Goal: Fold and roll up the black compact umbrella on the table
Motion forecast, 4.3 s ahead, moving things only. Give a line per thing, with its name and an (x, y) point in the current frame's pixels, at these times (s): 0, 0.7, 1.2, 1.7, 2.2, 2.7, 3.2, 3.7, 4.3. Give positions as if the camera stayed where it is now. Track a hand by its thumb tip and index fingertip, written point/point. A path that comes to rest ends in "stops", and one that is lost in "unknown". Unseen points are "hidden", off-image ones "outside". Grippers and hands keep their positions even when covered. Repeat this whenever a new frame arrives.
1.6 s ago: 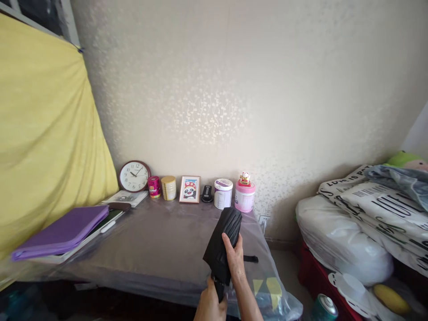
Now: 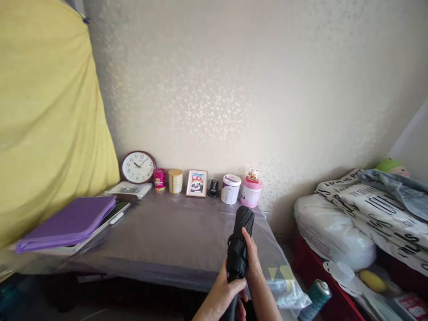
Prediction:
black compact umbrella: (239, 250) (227, 238) (230, 237) (234, 238) (236, 233) (231, 236) (234, 235) (233, 236) (230, 238)
left hand: (247, 281)/(235, 255) (232, 271)/(224, 249) (236, 267)/(227, 246) (238, 265)/(223, 244) (235, 254)/(219, 234) (226, 260)/(224, 234) (228, 259)/(227, 238) (230, 262)/(228, 241) (225, 266)/(222, 240)

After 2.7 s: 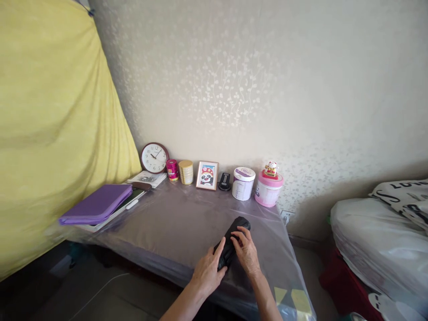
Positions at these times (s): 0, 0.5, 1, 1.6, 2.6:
left hand: (223, 268)/(223, 239) (225, 268)/(227, 244) (227, 272)/(227, 247) (221, 275)/(220, 245) (217, 278)/(218, 246)
right hand: (233, 238)/(232, 235) (241, 248)/(237, 250) (228, 240)/(226, 241) (232, 233)/(225, 230) (254, 244)/(252, 242)

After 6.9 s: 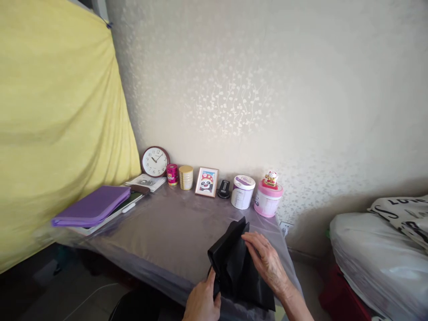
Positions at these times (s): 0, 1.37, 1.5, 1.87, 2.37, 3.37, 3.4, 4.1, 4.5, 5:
left hand: (215, 295)/(215, 263) (217, 298)/(215, 267) (220, 289)/(218, 266) (229, 293)/(231, 257) (221, 283)/(230, 258) (216, 298)/(229, 258) (216, 298)/(229, 258) (224, 294)/(224, 260) (220, 290)/(217, 262) (231, 275)/(232, 258)
right hand: (249, 244)/(242, 238) (225, 230)/(223, 233) (225, 231)/(223, 233) (225, 230)/(224, 233) (226, 236)/(223, 240) (267, 262)/(266, 263) (265, 262)/(264, 264) (231, 231)/(229, 231) (227, 234)/(228, 231) (222, 242)/(217, 244)

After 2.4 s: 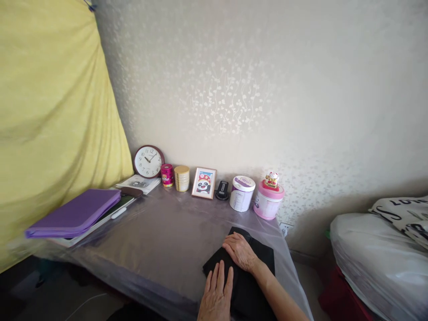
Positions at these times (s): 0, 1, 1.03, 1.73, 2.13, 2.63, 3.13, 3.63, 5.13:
left hand: (221, 297)/(230, 268) (216, 317)/(229, 269) (216, 317)/(229, 269) (224, 310)/(223, 270) (220, 306)/(216, 273) (232, 290)/(233, 269) (226, 300)/(228, 268) (224, 317)/(226, 268) (214, 316)/(226, 268)
right hand: (225, 244)/(222, 248) (271, 273)/(269, 274) (269, 274)/(267, 275) (232, 240)/(229, 239) (226, 241)/(227, 237) (222, 252)/(216, 253) (221, 260)/(213, 260) (225, 239)/(221, 243) (268, 264)/(269, 263)

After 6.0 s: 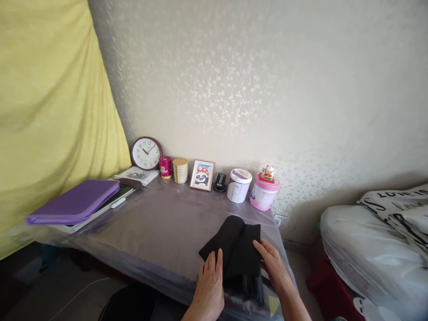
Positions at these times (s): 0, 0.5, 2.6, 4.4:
left hand: (213, 290)/(220, 252) (214, 281)/(217, 255) (225, 271)/(222, 247) (210, 283)/(216, 252)
right hand: (255, 242)/(250, 245) (225, 224)/(224, 222) (235, 215)/(232, 217) (231, 221)/(228, 221)

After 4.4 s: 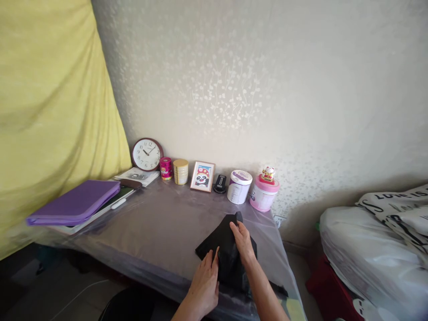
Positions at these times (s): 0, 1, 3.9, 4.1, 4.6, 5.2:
black compact umbrella: (229, 252) (227, 252) (237, 256) (241, 257) (241, 256) (237, 256)
left hand: (212, 284)/(217, 253) (224, 273)/(224, 250) (216, 285)/(216, 247) (215, 283)/(218, 246) (216, 279)/(220, 244) (216, 285)/(220, 252)
right hand: (232, 222)/(229, 222) (218, 233)/(212, 233) (247, 277)/(236, 270) (265, 258)/(258, 253) (264, 252)/(252, 245) (224, 228)/(218, 227)

